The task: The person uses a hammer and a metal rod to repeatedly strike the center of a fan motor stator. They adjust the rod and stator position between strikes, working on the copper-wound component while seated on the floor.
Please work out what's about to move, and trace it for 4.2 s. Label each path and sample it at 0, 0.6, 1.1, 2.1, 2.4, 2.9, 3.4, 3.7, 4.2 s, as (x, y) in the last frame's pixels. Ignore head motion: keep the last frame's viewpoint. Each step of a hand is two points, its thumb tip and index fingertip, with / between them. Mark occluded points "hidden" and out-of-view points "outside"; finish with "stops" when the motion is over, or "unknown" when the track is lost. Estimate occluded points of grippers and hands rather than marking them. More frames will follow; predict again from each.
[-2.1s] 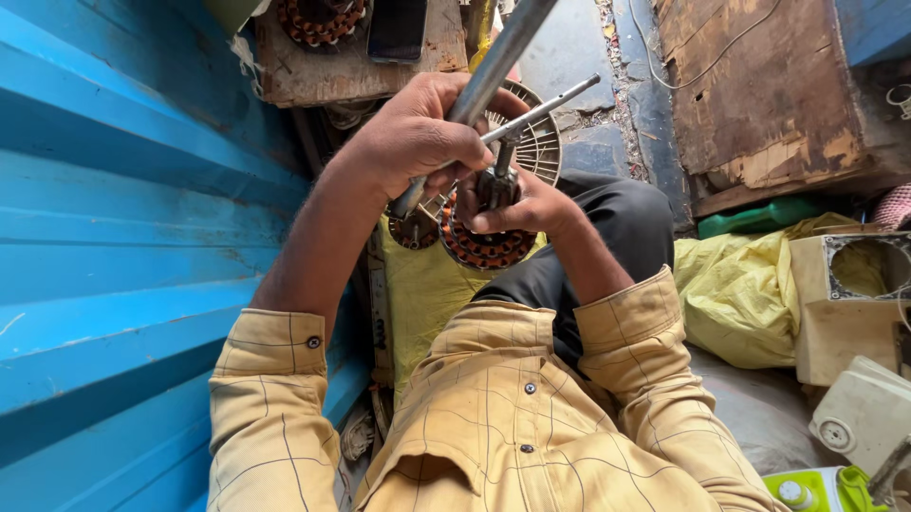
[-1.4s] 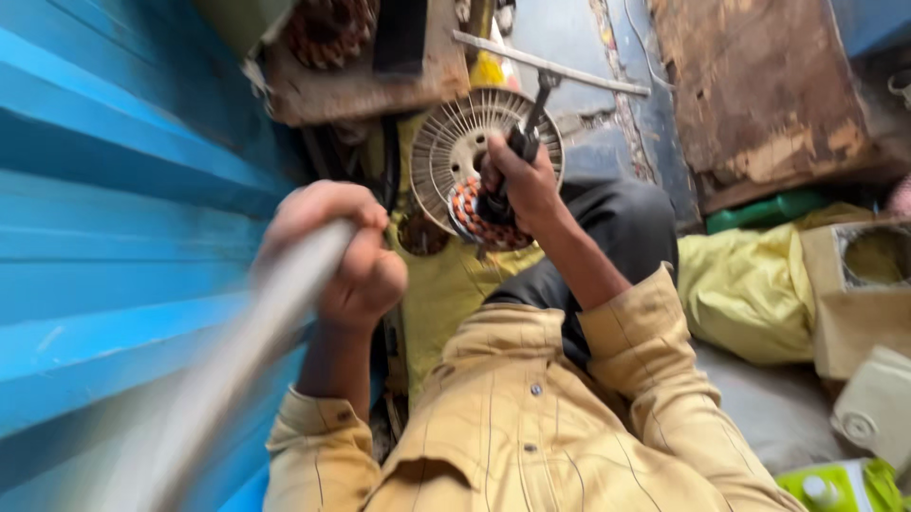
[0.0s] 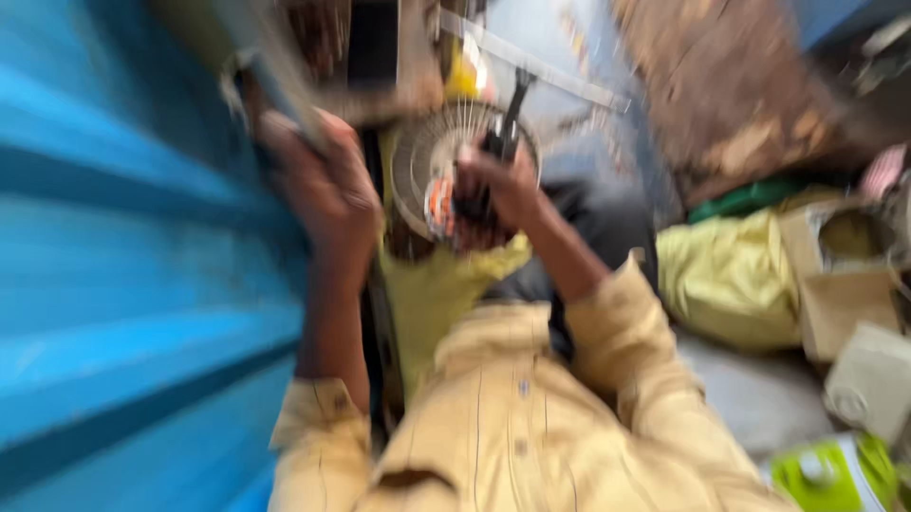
steel-handled hammer: (278, 71) (399, 134) (343, 154) (287, 262) (274, 272) (295, 264) (317, 267) (333, 268) (409, 259)
bearing puller with T-handle rod: (504, 138) (511, 174) (503, 215) (540, 203) (538, 206) (527, 213) (523, 187) (506, 195) (496, 211)
copper-wound fan stator: (467, 210) (476, 238) (463, 283) (488, 265) (488, 269) (480, 271) (483, 231) (477, 221) (472, 236)
left hand: (351, 133)/(344, 135) (393, 184)/(383, 178) (366, 193)/(360, 202) (317, 300)/(327, 306) (306, 306)/(319, 310) (333, 307)/(336, 306) (343, 296)/(339, 300) (350, 299)/(343, 300) (414, 304)/(392, 287)
right hand: (465, 158)/(473, 149) (477, 186)/(484, 192) (464, 226)/(469, 229) (543, 204)/(517, 224) (556, 193)/(518, 221) (520, 217)/(501, 229) (499, 185)/(497, 199) (486, 181)/(491, 180) (463, 203)/(460, 205)

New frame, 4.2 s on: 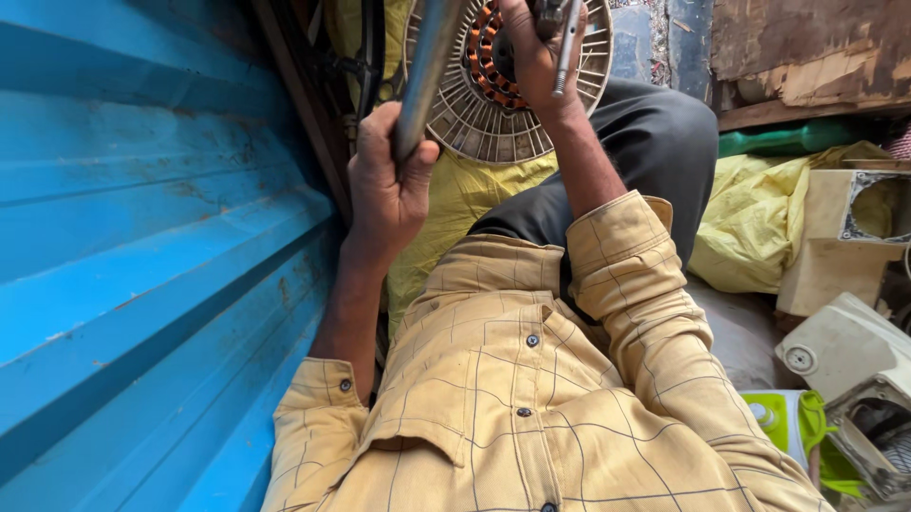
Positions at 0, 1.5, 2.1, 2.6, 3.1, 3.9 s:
steel-handled hammer: (430, 64) outside (352, 23) (303, 83) (175, 92) outside
bearing puller with T-handle rod: (552, 21) (534, 21) (511, 25) outside outside outside
copper-wound fan stator: (508, 57) (497, 66) (492, 63) (494, 45) (507, 37) (506, 39)
left hand: (429, 137)/(398, 106) (475, 9)/outside (404, 120)/(379, 88) (403, 146)/(396, 140) (415, 114)/(399, 97) outside
right hand: outside/(501, 2) (487, 39)/(499, 12) (453, 30)/(490, 18) (476, 2)/(483, 2) outside outside

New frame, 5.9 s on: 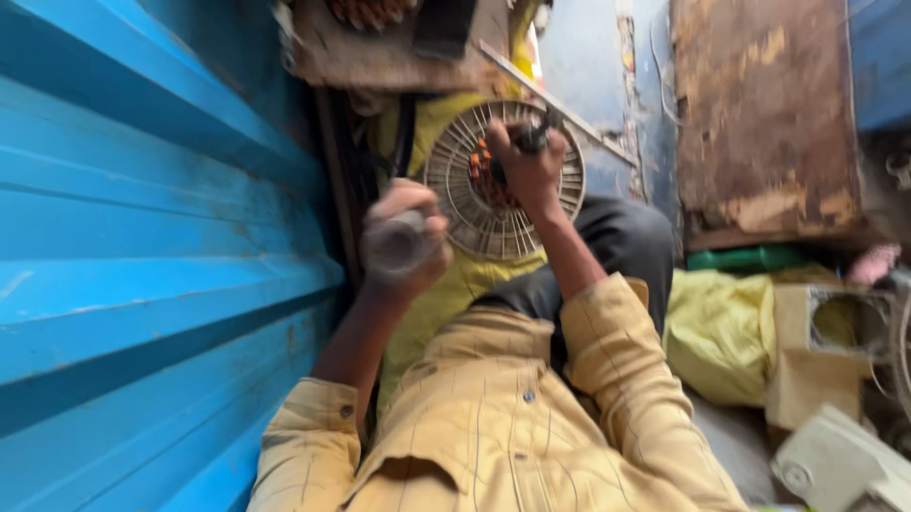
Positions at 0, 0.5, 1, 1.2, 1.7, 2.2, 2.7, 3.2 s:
steel-handled hammer: (399, 239) (360, 156) (410, 221) (407, 184) (401, 182) (385, 142) hidden hidden
bearing puller with T-handle rod: (530, 137) (558, 142) (550, 161) (548, 162) (543, 162) (553, 164) stops
left hand: (453, 194)/(440, 185) (387, 214)/(387, 225) (418, 270)/(410, 277) (414, 231)/(403, 231) (416, 227)/(410, 225) (408, 141)/(412, 151) (504, 102)/(494, 117) unknown
right hand: (494, 129)/(499, 134) (557, 116)/(535, 132) (536, 139)/(529, 150) (532, 148)/(525, 151) (593, 180)/(561, 140) (625, 148)/(552, 160) (581, 157)/(537, 157) (503, 154)/(506, 152)

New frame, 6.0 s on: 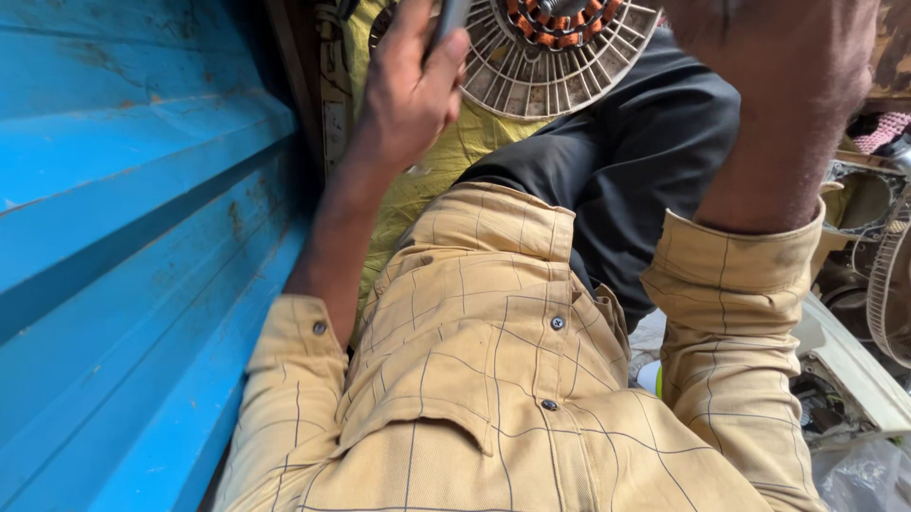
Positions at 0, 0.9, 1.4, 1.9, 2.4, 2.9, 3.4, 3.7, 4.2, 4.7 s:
steel-handled hammer: (453, 17) (448, 24) (459, 167) (446, 172) stops
copper-wound fan stator: (561, 11) (561, 11) (561, 11) (582, 4) outside outside outside outside outside outside
left hand: (469, 41)/outside (461, 33)/outside (424, 193)/(428, 164) (567, 43)/outside outside outside outside outside outside outside

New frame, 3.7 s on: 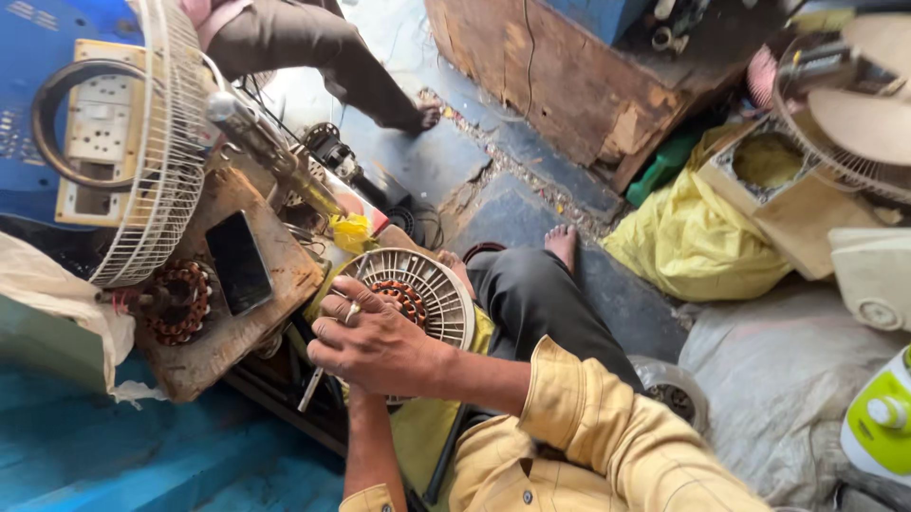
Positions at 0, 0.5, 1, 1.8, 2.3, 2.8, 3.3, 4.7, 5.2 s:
bearing puller with T-handle rod: (335, 341) (337, 340) (337, 339) (343, 347) (335, 314) (371, 322) (361, 334) (361, 327) (372, 319)
copper-wound fan stator: (394, 307) (392, 309) (398, 306) (398, 310) (391, 337) (390, 338) (391, 335) (381, 350) hidden
left hand: (395, 303)/(389, 279) (387, 299)/(391, 288) (389, 302)/(397, 302) (399, 307)/(397, 291) (407, 304)/(400, 285) (418, 300)/(387, 283) (417, 306)/(398, 289) (375, 342)/(357, 329) unknown
right hand: (341, 350)/(328, 344) (387, 308)/(398, 299) (391, 305)/(402, 299) (340, 357)/(326, 341) (348, 348)/(295, 343) (363, 316)/(367, 306) (354, 339)/(343, 322) (342, 338)/(357, 319) unknown

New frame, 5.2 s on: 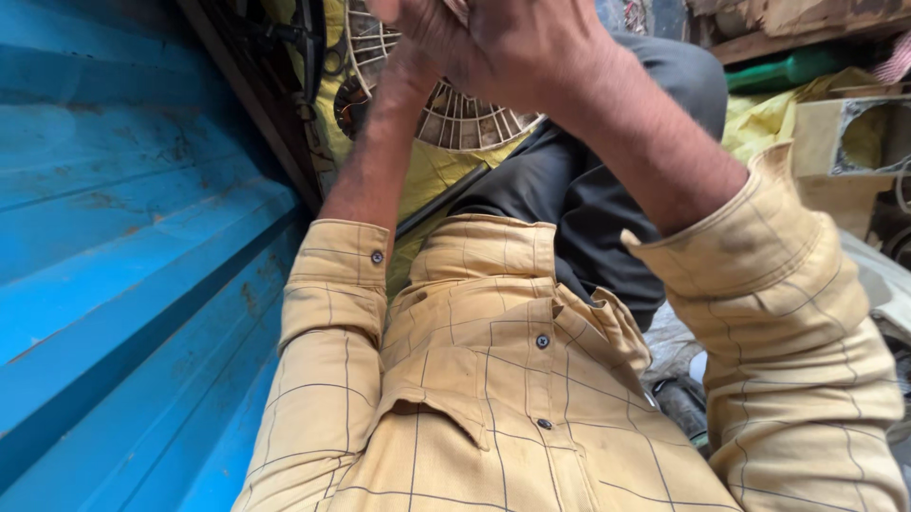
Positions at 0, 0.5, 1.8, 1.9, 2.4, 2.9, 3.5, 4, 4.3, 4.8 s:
copper-wound fan stator: hidden hidden (482, 25) (481, 27) (476, 19) stops

